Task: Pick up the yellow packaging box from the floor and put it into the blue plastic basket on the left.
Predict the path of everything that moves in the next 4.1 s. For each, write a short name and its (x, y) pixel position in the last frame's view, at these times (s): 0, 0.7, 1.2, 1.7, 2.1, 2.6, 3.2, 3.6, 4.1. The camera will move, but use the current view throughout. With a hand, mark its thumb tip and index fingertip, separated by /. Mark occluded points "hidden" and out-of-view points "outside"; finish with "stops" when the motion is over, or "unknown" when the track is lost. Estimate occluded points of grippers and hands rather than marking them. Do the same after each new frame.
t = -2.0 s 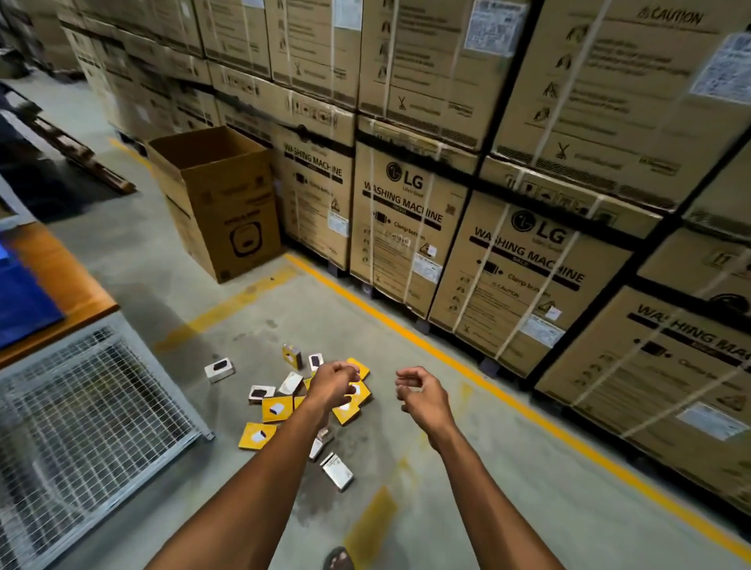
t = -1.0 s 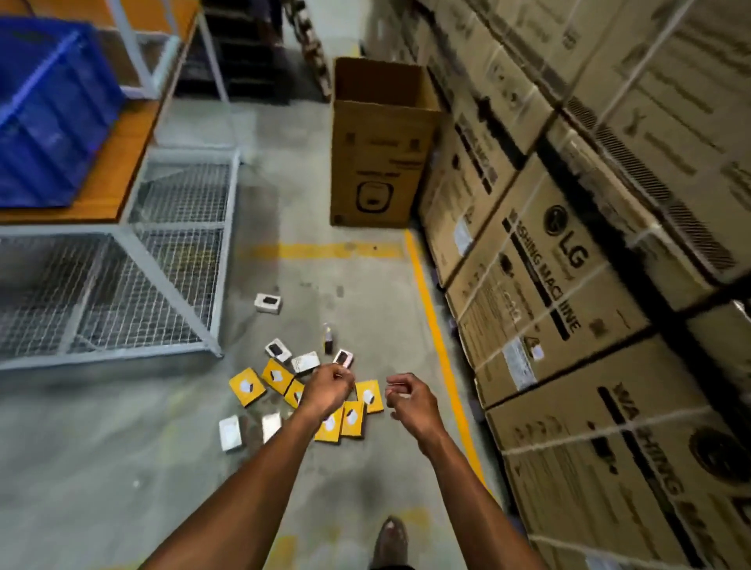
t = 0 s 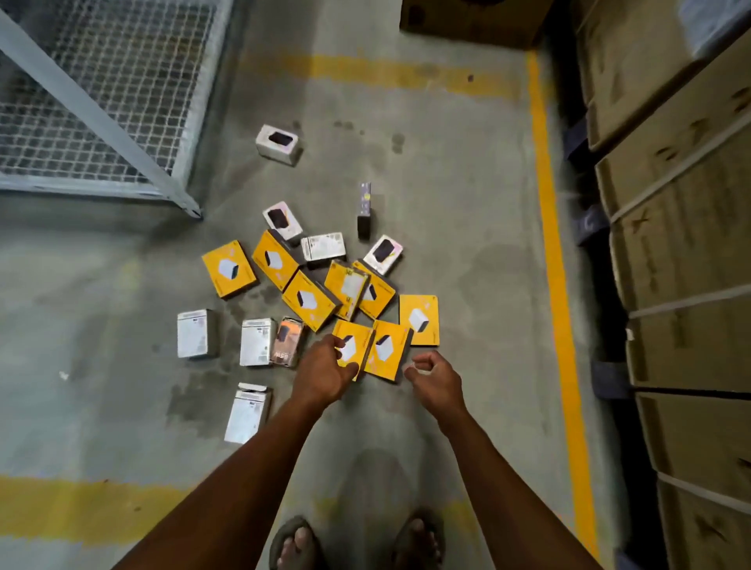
yellow packaging box: (351, 347) (356, 349) (324, 313) hidden hidden hidden hidden hidden hidden
yellow packaging box: (386, 349) (388, 352) (379, 333) hidden hidden hidden hidden hidden hidden
left hand: (358, 369)/(342, 349) (373, 367)/(336, 329) (345, 342)/(301, 302) unknown
right hand: (404, 369)/(412, 363) (385, 362)/(401, 354) (372, 351)/(398, 336) unknown

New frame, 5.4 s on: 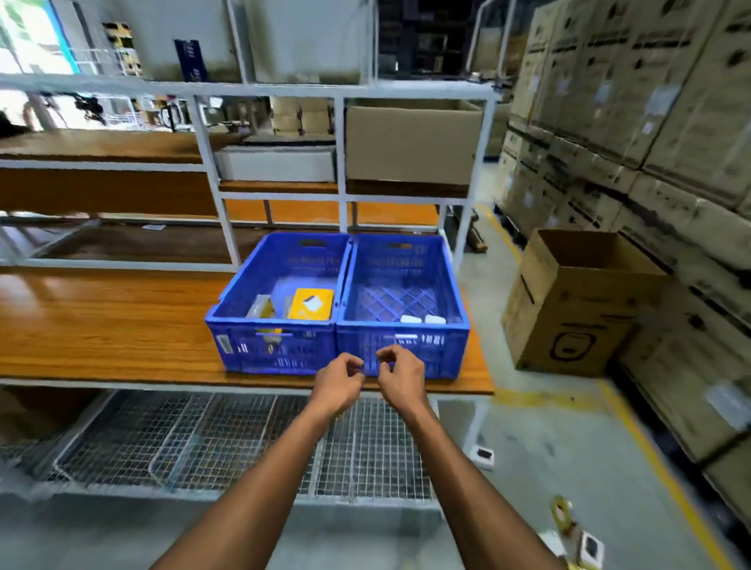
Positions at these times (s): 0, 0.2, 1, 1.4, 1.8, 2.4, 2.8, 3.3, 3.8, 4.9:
left hand: (360, 377)/(361, 367) (395, 425)/(397, 415) outside outside outside outside outside outside outside (664, 565)/(646, 564)
right hand: (386, 368)/(378, 360) (436, 426)/(427, 415) outside outside outside outside outside outside outside outside

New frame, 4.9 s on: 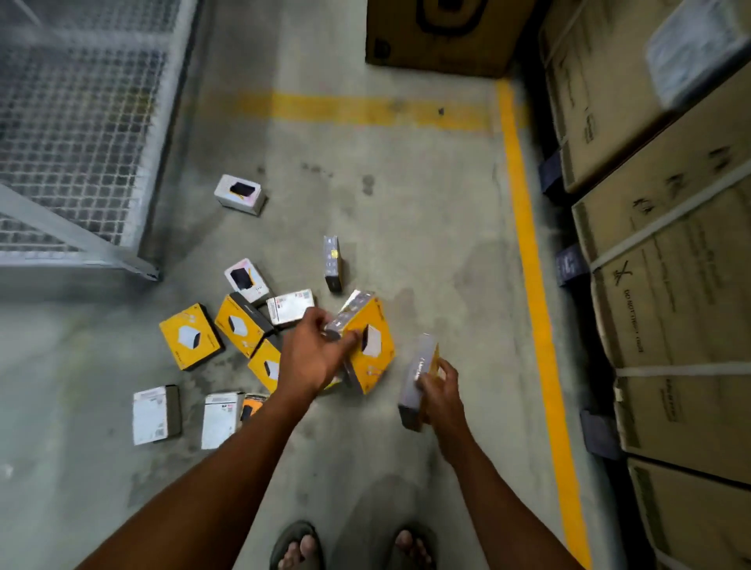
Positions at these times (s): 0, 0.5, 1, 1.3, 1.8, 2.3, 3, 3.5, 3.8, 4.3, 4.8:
yellow packaging box: (361, 341) (131, 221) hidden hidden hidden hidden hidden hidden hidden hidden hidden
yellow packaging box: (419, 380) (468, 288) hidden hidden hidden hidden hidden hidden hidden hidden hidden

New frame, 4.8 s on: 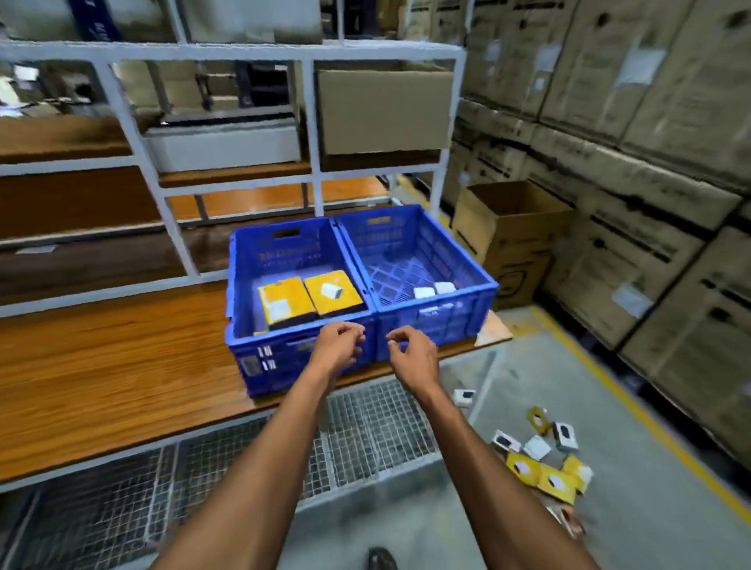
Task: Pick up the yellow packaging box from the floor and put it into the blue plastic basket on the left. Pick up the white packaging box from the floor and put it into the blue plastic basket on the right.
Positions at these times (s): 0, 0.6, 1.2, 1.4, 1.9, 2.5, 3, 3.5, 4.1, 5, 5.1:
white packaging box: hidden hidden outside outside outside outside outside outside outside (632, 528) (645, 511)
white and orange packaging box: (570, 527) (570, 527) (570, 527) (570, 527) (570, 527) (570, 527) (570, 527) (570, 523) (565, 521) (639, 525) (651, 507)
left hand: (356, 332)/(365, 335) (599, 492)/(607, 503) outside outside outside (712, 500)/(710, 497) (628, 536)/(612, 524) outside/(576, 552) outside/(574, 552) (653, 521)/(610, 497) (665, 504)/(619, 477)
right hand: (392, 346)/(388, 342) (667, 544)/(658, 529) outside outside outside outside/(734, 491) (650, 525)/(640, 513) (591, 540)/(585, 517) (578, 544)/(569, 504) (671, 556)/(636, 498) (685, 541)/(647, 480)

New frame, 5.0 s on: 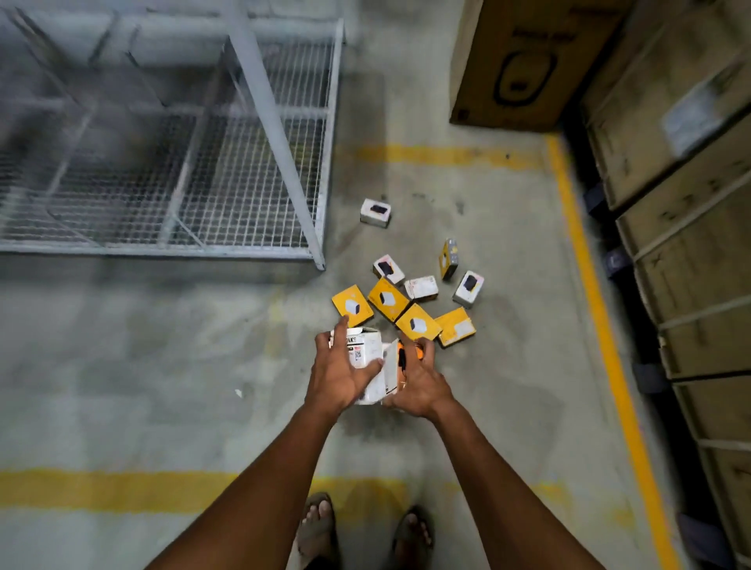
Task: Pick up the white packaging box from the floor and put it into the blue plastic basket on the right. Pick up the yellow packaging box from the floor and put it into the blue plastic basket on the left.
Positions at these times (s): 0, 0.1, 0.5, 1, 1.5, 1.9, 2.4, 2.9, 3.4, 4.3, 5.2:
white packaging box: (365, 362) (363, 342) (219, 126) hidden hidden hidden hidden outside outside hidden hidden
white and orange packaging box: (398, 368) (401, 347) (330, 155) hidden hidden hidden outside outside outside hidden hidden
left hand: (380, 360)/(346, 316) (377, 337)/(338, 284) (223, 76)/outside unknown
right hand: (379, 404)/(399, 335) (376, 391)/(395, 307) (229, 279)/(245, 54) unknown

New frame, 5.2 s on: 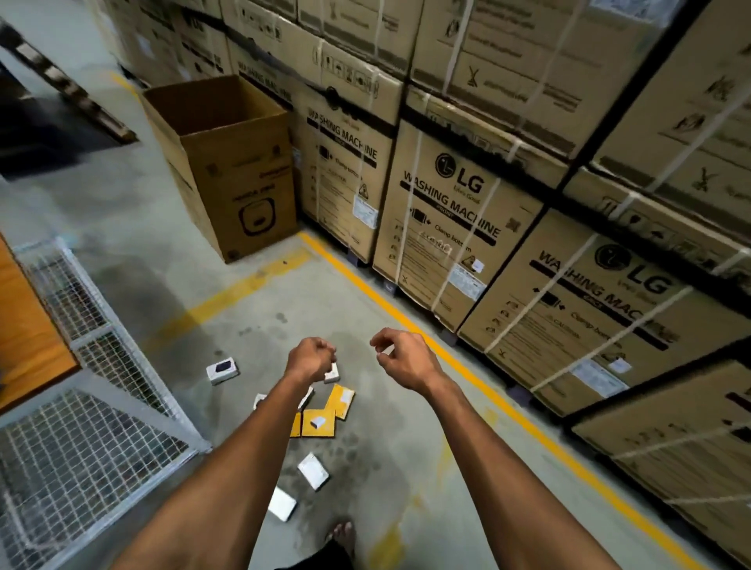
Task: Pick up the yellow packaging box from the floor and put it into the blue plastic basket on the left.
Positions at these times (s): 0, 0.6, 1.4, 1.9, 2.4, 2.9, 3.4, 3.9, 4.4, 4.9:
yellow packaging box: (318, 423) (318, 423) (318, 423) (318, 423) (319, 417) (310, 424) (318, 420) (323, 401) (290, 409) (206, 517)
yellow packaging box: (340, 401) (340, 401) (340, 401) (340, 401) (339, 403) (334, 409) (334, 391) (348, 351) (324, 315) (267, 348)
left hand: (326, 355)/(334, 359) (325, 321)/(329, 327) (361, 354)/(351, 351) (350, 405)/(341, 405) (331, 411)/(317, 420) (330, 407)/(305, 423) (328, 411)/(316, 420) (337, 387)/(326, 392) (332, 429)/(318, 395) outside/(236, 513)
right hand: (383, 356)/(373, 346) (371, 302)/(360, 297) (389, 314)/(378, 314) (366, 367)/(354, 366) (351, 403)/(329, 393) (350, 406)/(327, 398) (340, 392)/(333, 383) (357, 337)/(353, 352) (354, 278)/(337, 317) (310, 297)/(279, 355)

